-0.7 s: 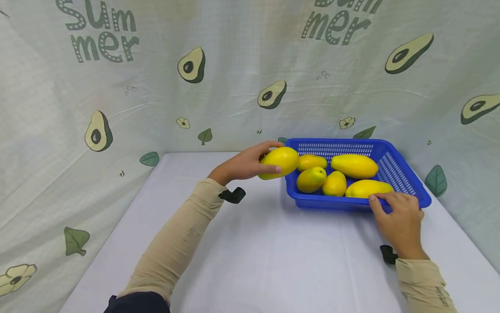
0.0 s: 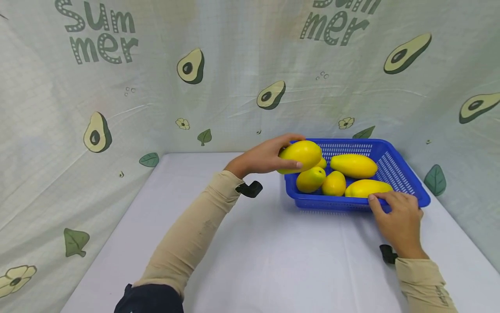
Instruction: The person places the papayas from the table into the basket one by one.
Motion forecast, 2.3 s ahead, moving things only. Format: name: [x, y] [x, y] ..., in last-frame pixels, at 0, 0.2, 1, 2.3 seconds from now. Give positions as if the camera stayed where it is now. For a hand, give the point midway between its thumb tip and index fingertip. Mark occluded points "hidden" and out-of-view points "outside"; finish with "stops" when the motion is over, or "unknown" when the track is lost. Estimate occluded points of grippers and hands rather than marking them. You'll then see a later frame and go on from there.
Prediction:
large yellow papaya: [300, 156] [306, 155] [313, 181] [313, 181]
left hand: [307, 152] [313, 151] [324, 143] [292, 148]

